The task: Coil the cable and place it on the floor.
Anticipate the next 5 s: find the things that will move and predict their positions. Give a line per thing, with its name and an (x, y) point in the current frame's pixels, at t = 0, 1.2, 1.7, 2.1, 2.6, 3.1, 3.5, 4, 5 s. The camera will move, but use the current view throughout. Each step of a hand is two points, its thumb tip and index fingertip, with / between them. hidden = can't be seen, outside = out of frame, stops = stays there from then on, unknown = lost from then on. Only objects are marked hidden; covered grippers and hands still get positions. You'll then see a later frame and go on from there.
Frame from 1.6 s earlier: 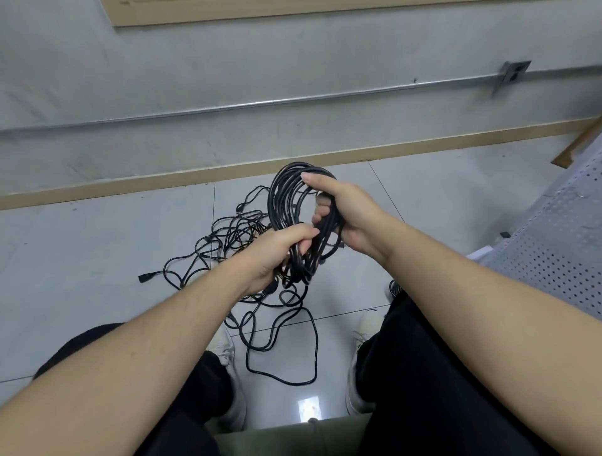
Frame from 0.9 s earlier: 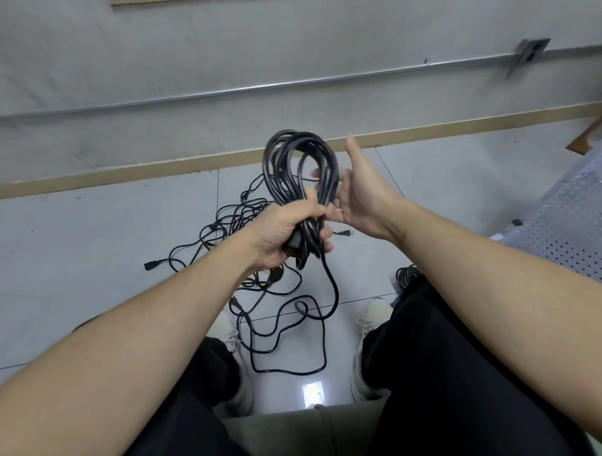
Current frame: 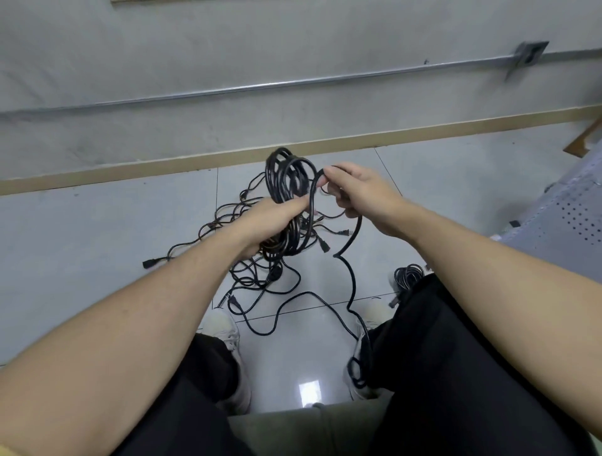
black power cable: (290, 202) (317, 204) (317, 203) (262, 169) (241, 170) (301, 203) (308, 207) (306, 202) (279, 172)
left hand: (316, 195)/(316, 215) (334, 210)/(349, 220) (334, 225)/(321, 232) (285, 164)/(287, 176) (266, 171)/(260, 191) (317, 175)/(323, 219) (315, 230)/(314, 235) (319, 225)/(318, 227) (297, 180)/(285, 190)
right hand: (323, 170)/(318, 185) (320, 154)/(344, 161) (323, 143)/(344, 158) (311, 197)/(310, 249) (315, 225)/(335, 235) (325, 169)/(328, 183) (322, 173)/(322, 181) (313, 158)/(319, 159) (324, 236)/(294, 228)

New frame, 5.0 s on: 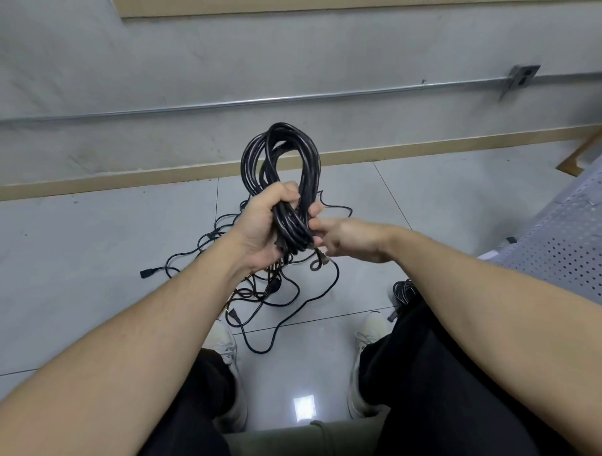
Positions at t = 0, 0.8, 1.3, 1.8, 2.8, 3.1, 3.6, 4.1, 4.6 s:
black power cable: (285, 188) (258, 187) (282, 190) (314, 221) (276, 179) (247, 176) (244, 180) (304, 225) (305, 238)
left hand: (303, 197)/(292, 206) (279, 186)/(276, 199) (309, 192)/(308, 207) (333, 238)/(322, 255) (304, 177)/(296, 193) (268, 166)/(265, 181) (269, 182)/(268, 192) (333, 216)/(314, 249) (306, 269)/(296, 263)
right hand: (327, 251)/(298, 243) (300, 253)/(317, 254) (333, 184)/(327, 200) (317, 174)/(344, 163) (313, 227)/(292, 233) (279, 257)/(296, 261) (312, 237)/(343, 235) (324, 226)/(344, 218) (311, 234)/(324, 195)

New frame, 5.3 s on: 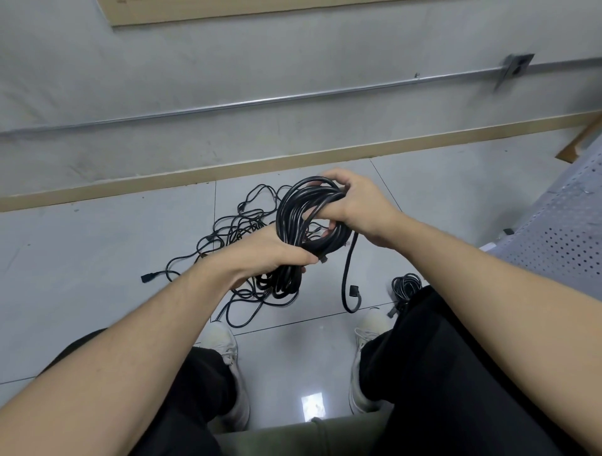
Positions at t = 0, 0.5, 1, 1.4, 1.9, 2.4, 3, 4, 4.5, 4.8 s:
black power cable: (303, 230) (290, 235) (314, 266) (322, 235) (283, 203) (282, 222) (320, 262) (289, 239) (328, 268) (303, 222)
left hand: (315, 259)/(314, 252) (295, 267)/(295, 257) (292, 292)/(285, 277) (308, 268)/(295, 259) (289, 221)/(272, 191) (286, 208)/(275, 209) (326, 253)/(282, 266) (266, 218)/(265, 237) (330, 245)/(297, 267) (283, 199)/(276, 235)
right hand: (309, 217)/(311, 188) (303, 230)/(310, 183) (310, 226)/(317, 222) (324, 221)/(330, 228) (301, 232)/(320, 252) (295, 220)/(301, 227) (309, 216)/(330, 219) (303, 227)/(309, 233) (308, 237)/(316, 228) (315, 214)/(323, 172)

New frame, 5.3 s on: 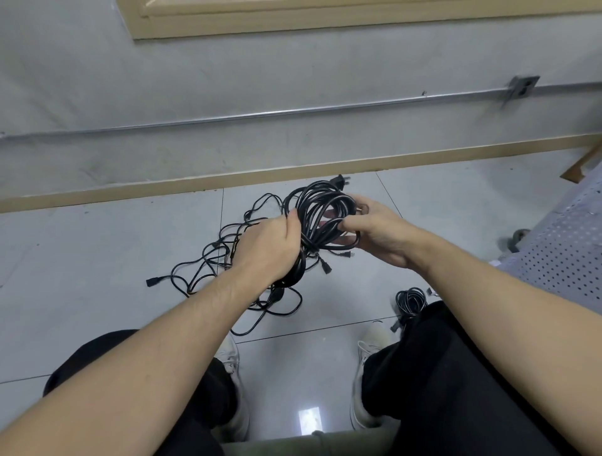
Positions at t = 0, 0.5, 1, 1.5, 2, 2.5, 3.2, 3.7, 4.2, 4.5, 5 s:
black power cable: (314, 224) (316, 231) (327, 238) (323, 243) (323, 245) (313, 235) (306, 218) (285, 217) (295, 213) (298, 219) (297, 220)
left hand: (291, 206)/(285, 244) (298, 212)/(289, 248) (308, 220)/(308, 210) (304, 252)/(329, 233) (336, 226)/(332, 227) (313, 219)/(322, 221) (298, 204)/(306, 210) (276, 193)/(275, 204) (282, 197)/(285, 195) (307, 181)/(298, 193) (304, 185)/(305, 191)
right hand: (336, 233)/(324, 208) (326, 226)/(340, 204) (327, 204)/(349, 184) (316, 210)/(330, 190) (320, 202)/(336, 186) (335, 205)/(315, 212) (350, 190)/(348, 197) (294, 212)/(292, 199) (297, 200)/(289, 184) (301, 198)/(295, 194) (302, 201)/(305, 197)

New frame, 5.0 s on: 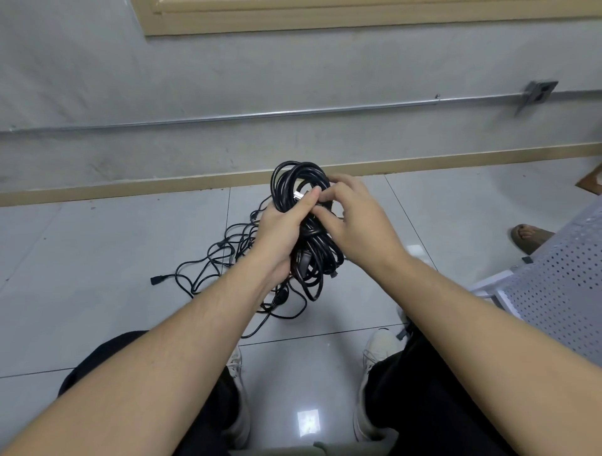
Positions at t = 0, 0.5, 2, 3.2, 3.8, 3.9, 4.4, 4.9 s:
black power cable: (309, 226) (304, 229) (307, 223) (333, 228) (337, 231) (334, 233) (336, 233) (349, 234)
left hand: (317, 190)/(317, 195) (311, 199)/(299, 195) (304, 218)/(301, 189) (331, 222)/(333, 188) (356, 232)/(348, 209) (355, 227)/(345, 207) (344, 224)/(339, 206) (349, 218)/(350, 202)
right hand: (314, 206)/(317, 202) (312, 204)/(318, 206) (312, 206)/(317, 203) (330, 208)/(353, 186) (335, 211)/(339, 193) (332, 208)/(337, 195) (339, 193)/(336, 197) (346, 187)/(356, 198)

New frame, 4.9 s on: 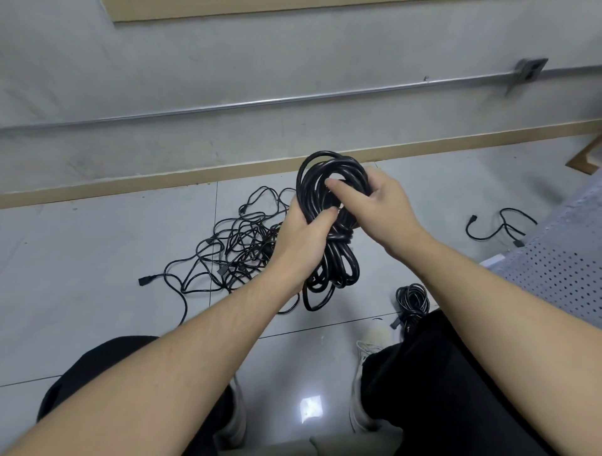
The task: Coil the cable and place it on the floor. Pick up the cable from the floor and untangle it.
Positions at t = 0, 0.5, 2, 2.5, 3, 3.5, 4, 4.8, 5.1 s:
black power cable: (333, 228) (359, 232) (425, 313) (396, 308) stops
black power cable: (248, 244) (248, 244) (248, 244) (248, 244) (279, 214) (281, 212) (284, 213) (267, 238) (273, 235)
left hand: (333, 211)/(333, 194) (357, 221)/(360, 204) (416, 295)/(419, 293) (327, 286)/(329, 281) (306, 273)/(308, 268) (304, 248)/(305, 253) (295, 207)/(303, 217) (251, 174)/(265, 202) (243, 197)/(261, 193)
right hand: (328, 179)/(339, 190) (356, 191)/(373, 201) (440, 314)/(442, 306) (353, 293)/(353, 284) (320, 268)/(322, 259) (309, 268)/(309, 262) (303, 245)/(307, 240) (300, 204)/(300, 215) (335, 190)/(329, 198)

